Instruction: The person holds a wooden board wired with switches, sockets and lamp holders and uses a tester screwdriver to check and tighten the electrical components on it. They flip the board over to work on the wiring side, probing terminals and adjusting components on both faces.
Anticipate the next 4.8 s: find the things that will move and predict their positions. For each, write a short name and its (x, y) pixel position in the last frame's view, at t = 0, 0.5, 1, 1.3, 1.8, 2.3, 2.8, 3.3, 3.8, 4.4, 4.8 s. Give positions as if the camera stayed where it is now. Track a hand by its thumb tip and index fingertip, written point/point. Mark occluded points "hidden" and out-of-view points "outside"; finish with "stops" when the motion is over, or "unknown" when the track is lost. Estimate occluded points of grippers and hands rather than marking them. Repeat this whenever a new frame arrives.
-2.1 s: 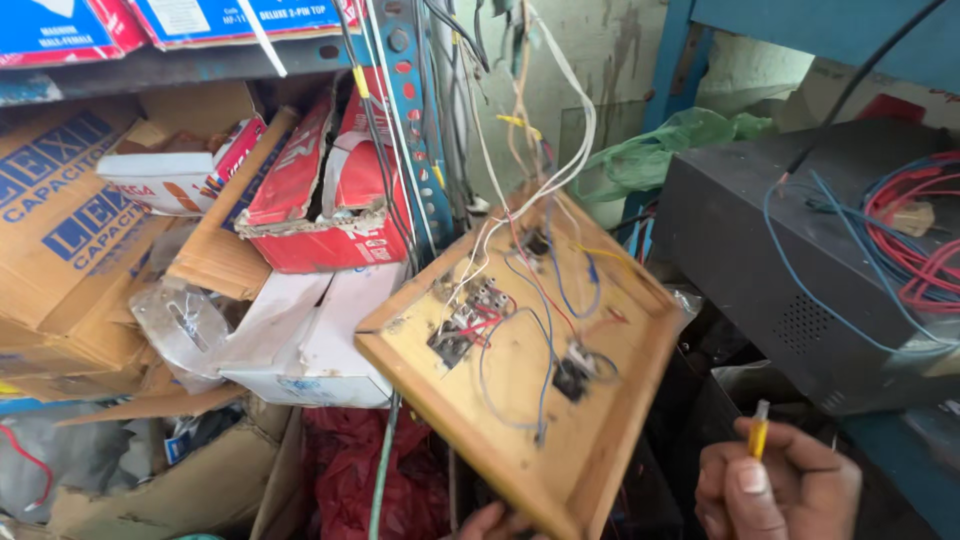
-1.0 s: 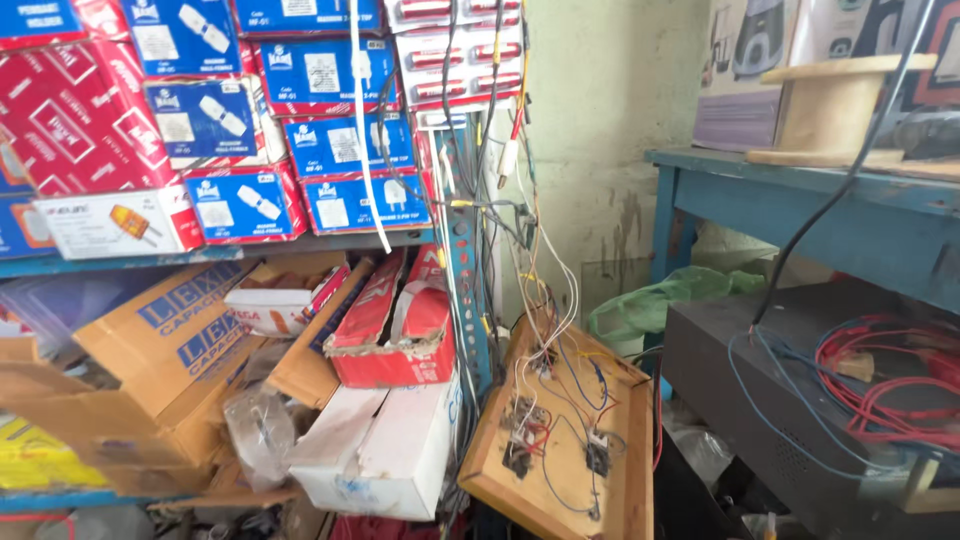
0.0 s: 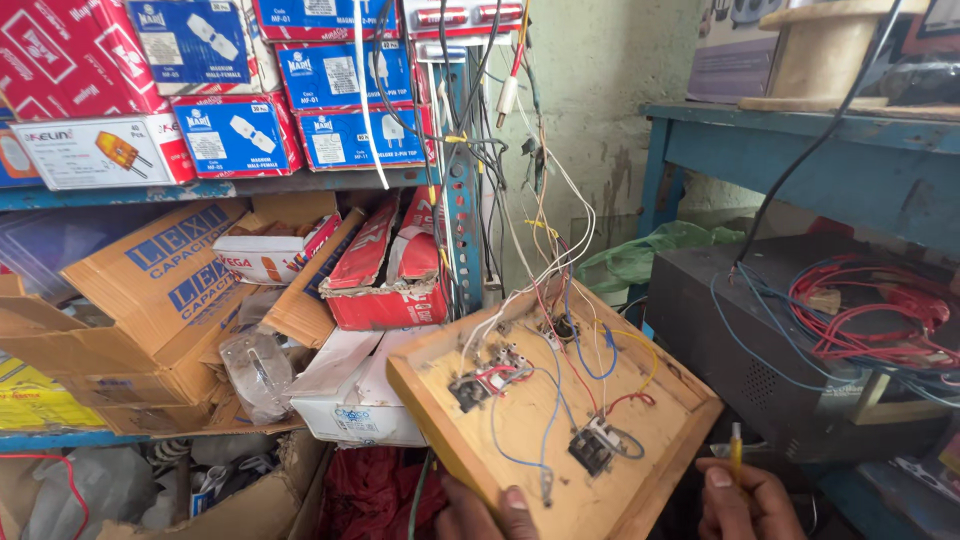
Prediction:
wooden switchboard with white front: (550, 413) (543, 408) (506, 386) (481, 407) (466, 405) (461, 408) (468, 407) (465, 407) (466, 406) (452, 408) (451, 407)
yellow tester screwdriver: (735, 455) (777, 477) (765, 490) (697, 489) (710, 494) (622, 334) (556, 325) (558, 329) (551, 327) (540, 325) (539, 321)
left hand: (513, 490)/(444, 473) (448, 500)/(395, 464) (361, 464)/(325, 416) (338, 472)/(314, 433) (346, 486)/(315, 446) (349, 494)/(312, 451) (358, 497)/(313, 456) (353, 495)/(308, 454) stops
right hand: (711, 473)/(708, 472) (709, 456)/(689, 462) (655, 471)/(653, 466) (632, 485)/(641, 473) (681, 503)/(710, 490) (603, 349)/(612, 324) (539, 338)/(542, 311) (539, 340)/(545, 312) (530, 334)/(538, 312) (523, 337)/(523, 312) (520, 336)/(520, 312)

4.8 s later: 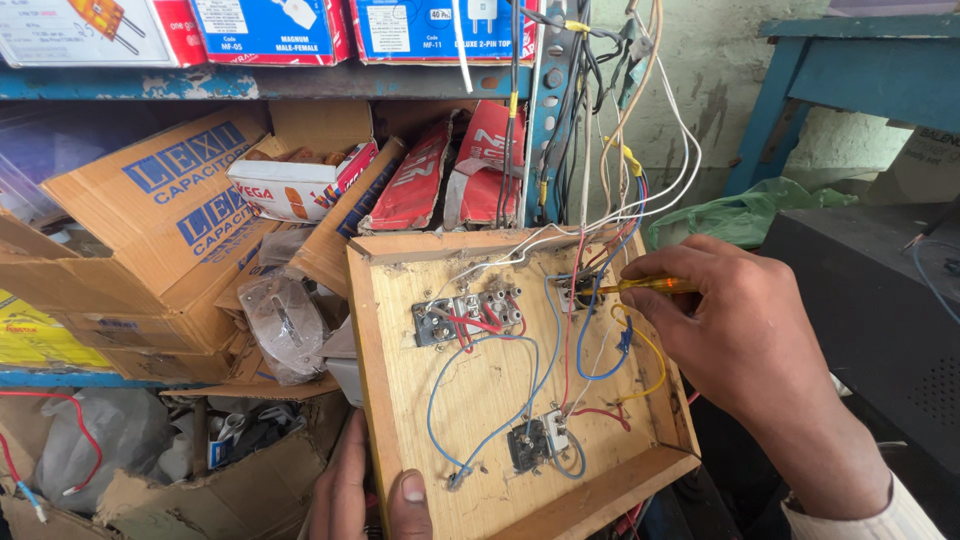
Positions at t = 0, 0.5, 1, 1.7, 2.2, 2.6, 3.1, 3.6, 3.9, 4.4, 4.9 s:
wooden switchboard with white front: (519, 378) (516, 377) (515, 379) (513, 380) (514, 383) (510, 383) (512, 384) (516, 387) (528, 393) (568, 402) (622, 210)
yellow tester screwdriver: (654, 285) (645, 275) (646, 275) (662, 279) (650, 312) (655, 318) (651, 322) (647, 324) (749, 365) (840, 458) outside
left hand: (408, 473)/(348, 419) (410, 471)/(350, 419) (412, 472)/(354, 416) (403, 472)/(351, 419) (391, 468)/(351, 421) (393, 467)/(350, 418) (397, 472)/(352, 425) (402, 474)/(354, 423) (394, 466)/(371, 439) (348, 381)/(337, 448) (227, 229)/(254, 230)
right hand: (627, 302)/(628, 272) (623, 295)/(624, 268) (619, 290)/(628, 269) (630, 282)/(639, 267) (628, 317)/(637, 300) (628, 323)/(641, 306) (632, 327)/(642, 310) (624, 324)/(635, 307) (741, 375)/(750, 327) (752, 507)/(778, 398) outside

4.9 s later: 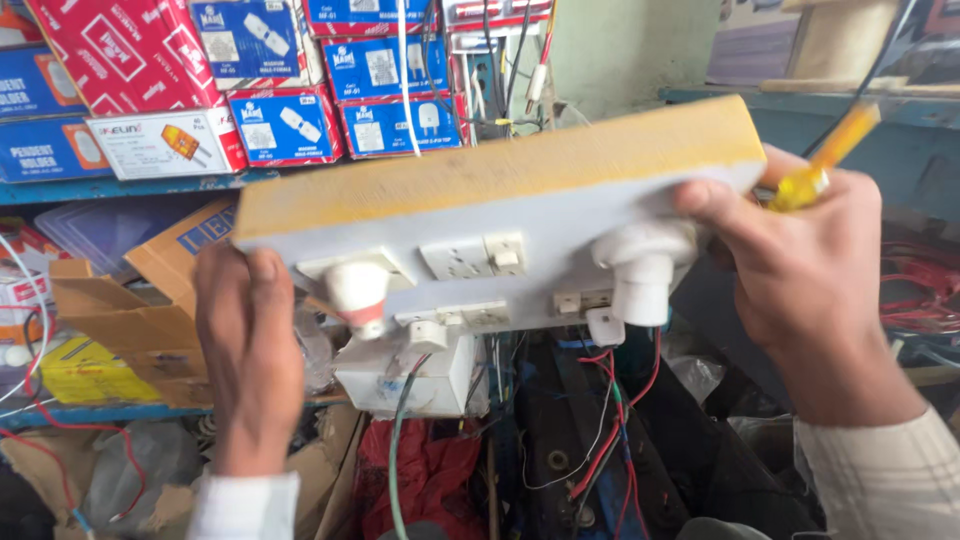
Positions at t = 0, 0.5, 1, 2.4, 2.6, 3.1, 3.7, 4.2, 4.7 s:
wooden switchboard with white front: (495, 247) (458, 230) (449, 225) (461, 223) (466, 226) (475, 230) (481, 235) (482, 238) (486, 241)
yellow tester screwdriver: (818, 168) (740, 288) (674, 291) (689, 256) (689, 255) (694, 257) (693, 265) stops
left hand: (273, 274)/(283, 274) (269, 156)/(297, 166) (249, 123)/(273, 126) (268, 109)/(297, 127) (272, 107)/(297, 122) (282, 109)/(304, 123) (292, 112)/(314, 132) (297, 117)/(319, 136) (307, 118)/(332, 134)
right hand: (687, 192)/(689, 162) (708, 310)/(725, 311) (659, 293)/(660, 277) (671, 246)/(669, 255) (669, 245)/(666, 254) (674, 249)/(673, 254) (669, 251)/(672, 258) (673, 253)/(678, 259) (670, 257)/(681, 260)

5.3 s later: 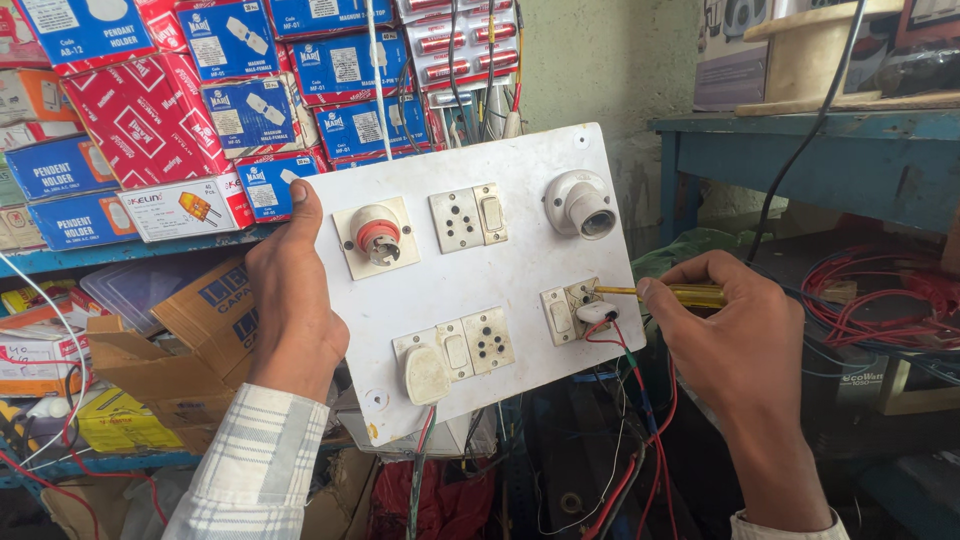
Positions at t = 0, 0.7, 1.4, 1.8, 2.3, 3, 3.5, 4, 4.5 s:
yellow tester screwdriver: (672, 295) (659, 294) (656, 289) (637, 298) (661, 298) (570, 344) (536, 376) (552, 371) (537, 380)
left hand: (298, 182)/(330, 194) (302, 180)/(336, 192) (303, 184)/(341, 195) (301, 191)/(337, 201) (298, 197)/(337, 202) (303, 209)/(347, 221) (299, 209)/(346, 220) (300, 216)/(348, 225) (303, 217)/(350, 227)
right hand: (648, 286)/(665, 289) (635, 283)/(648, 282) (628, 281)/(645, 273) (614, 287)/(632, 288) (632, 289)/(650, 283) (539, 342)/(558, 337) (507, 374)/(526, 369) (519, 372)/(539, 362) (511, 387)/(535, 375)

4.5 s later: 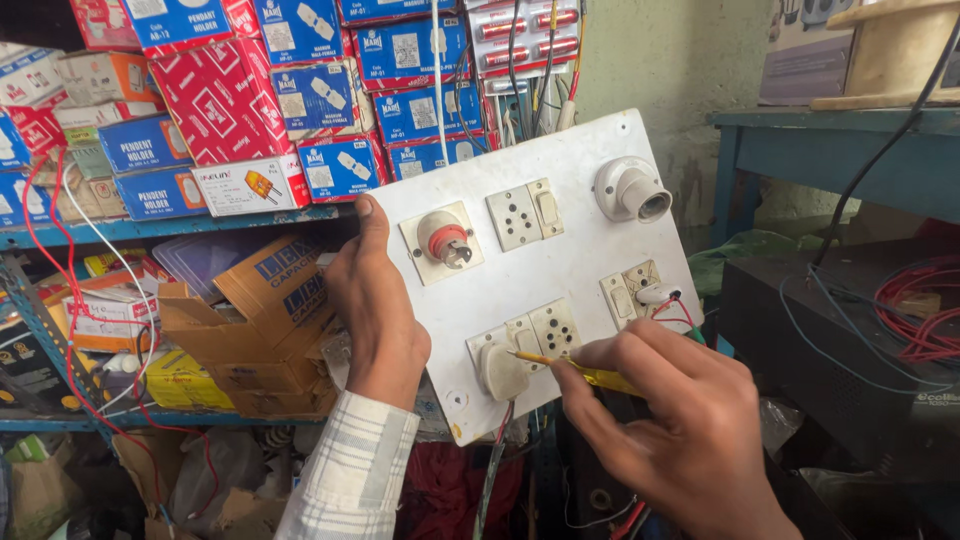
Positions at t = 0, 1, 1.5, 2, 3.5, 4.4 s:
wooden switchboard with white front: (534, 273) (532, 275) (529, 277) (512, 284) (500, 286) (538, 297)
yellow tester screwdriver: (588, 374) (869, 273) (873, 245) (763, 300) (724, 332) (785, 327)
left hand: (363, 199)/(405, 211) (365, 214)/(406, 227) (356, 229)/(393, 229) (337, 243)/(368, 238) (326, 260)/(361, 257) (416, 301)/(405, 271)
right hand: (561, 378)/(586, 368) (843, 286)/(889, 250) (873, 272)/(882, 256) (751, 299)/(764, 284) (691, 329)/(672, 328) (735, 314)/(721, 341)

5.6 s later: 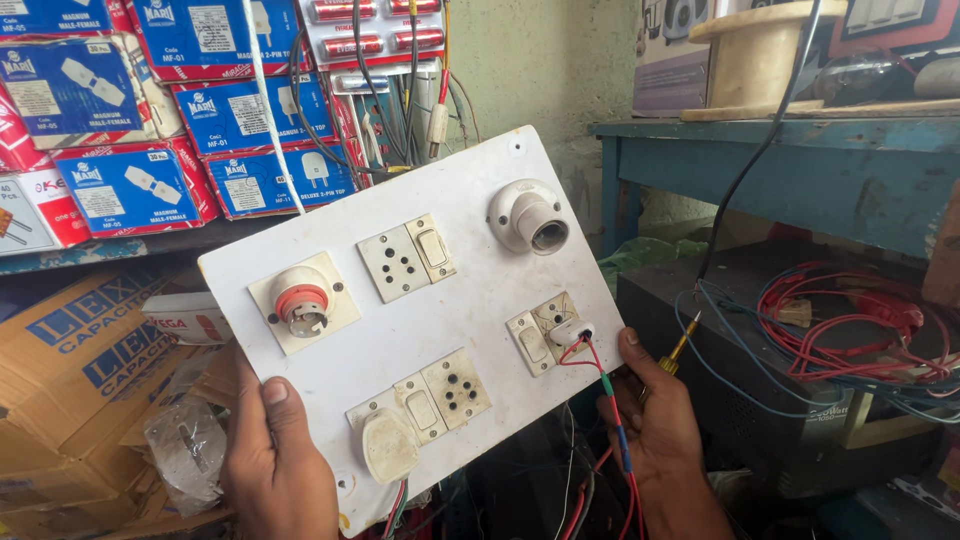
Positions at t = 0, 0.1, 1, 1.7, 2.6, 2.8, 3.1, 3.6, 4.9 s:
wooden switchboard with white front: (420, 324) (418, 326) (409, 336) (410, 338) (405, 340) (413, 344) (434, 330) (455, 328) (425, 331)
yellow tester screwdriver: (674, 357) (672, 358) (668, 360) (662, 367) (652, 362) (654, 363) (664, 357) (661, 361) (651, 365)
left hand: (271, 377)/(249, 335) (265, 382)/(241, 337) (242, 381)/(279, 379) (235, 388)/(273, 380) (214, 401)/(263, 389) (220, 409)/(263, 382) (221, 437)/(271, 412) (225, 454)/(235, 367) (250, 436)/(248, 416)
right hand: (629, 332)/(614, 350) (628, 334)/(613, 351) (634, 333)/(621, 351) (627, 338)/(621, 359) (608, 357)/(596, 369) (605, 365)/(592, 365) (616, 368)/(606, 357) (609, 368)/(604, 359) (584, 359)/(586, 381)

